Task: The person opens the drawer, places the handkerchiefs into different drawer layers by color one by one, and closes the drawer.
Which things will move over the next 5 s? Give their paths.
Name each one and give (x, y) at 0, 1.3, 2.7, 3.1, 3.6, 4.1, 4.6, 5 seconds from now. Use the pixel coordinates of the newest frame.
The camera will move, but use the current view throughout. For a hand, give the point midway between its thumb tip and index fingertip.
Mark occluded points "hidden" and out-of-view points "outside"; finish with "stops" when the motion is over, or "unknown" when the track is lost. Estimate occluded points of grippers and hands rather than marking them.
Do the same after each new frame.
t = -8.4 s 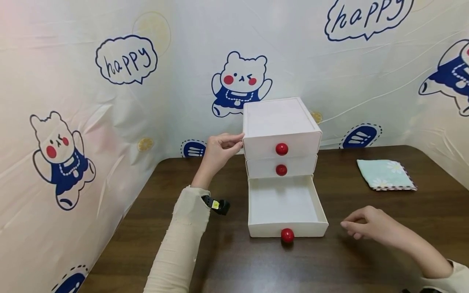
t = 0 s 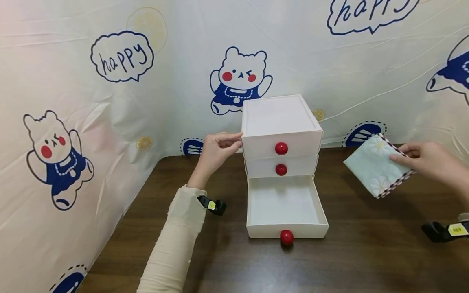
light blue daisy handkerchief: (379, 165) (359, 181) (319, 183) (306, 184) (291, 188) (282, 188) (277, 185) (271, 186)
right hand: (387, 156) (368, 170) (330, 174) (316, 177) (299, 180) (286, 179) (282, 175) (274, 179)

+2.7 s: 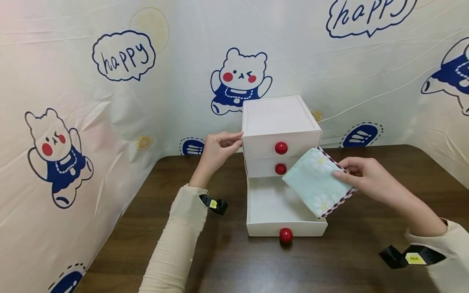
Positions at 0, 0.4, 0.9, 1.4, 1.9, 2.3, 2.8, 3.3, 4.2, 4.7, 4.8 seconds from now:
light blue daisy handkerchief: (319, 181) (306, 182) (290, 186) (281, 186) (276, 183) (268, 185) (267, 192) (270, 197) (277, 203) stops
right hand: (329, 173) (316, 176) (299, 179) (286, 178) (282, 174) (275, 178) (273, 191) (279, 201) (287, 202) (293, 199) (294, 199)

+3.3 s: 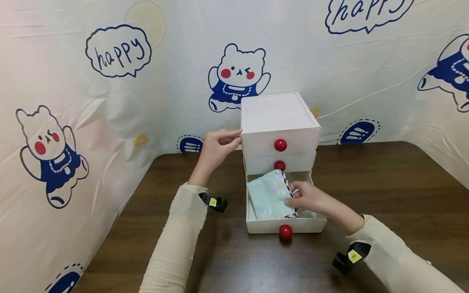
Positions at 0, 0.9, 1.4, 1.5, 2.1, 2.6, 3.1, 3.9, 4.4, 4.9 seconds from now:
light blue daisy handkerchief: (270, 195) (277, 201) (280, 202) stops
right hand: (278, 199) (286, 200) (292, 197) (293, 196) (296, 196) (304, 201) (302, 224) (286, 246) (282, 244) (282, 238)

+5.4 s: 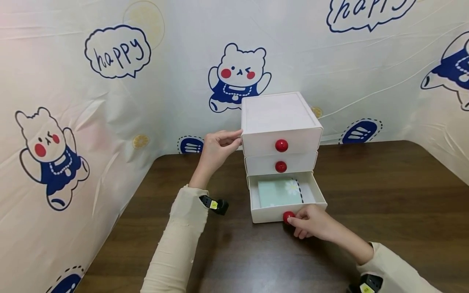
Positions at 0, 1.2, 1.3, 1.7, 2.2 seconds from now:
white drawer with red knob: (284, 210) (278, 187) (278, 187) (276, 183) (275, 180)
right hand: (284, 228) (276, 202) (276, 202) (275, 196) (274, 191)

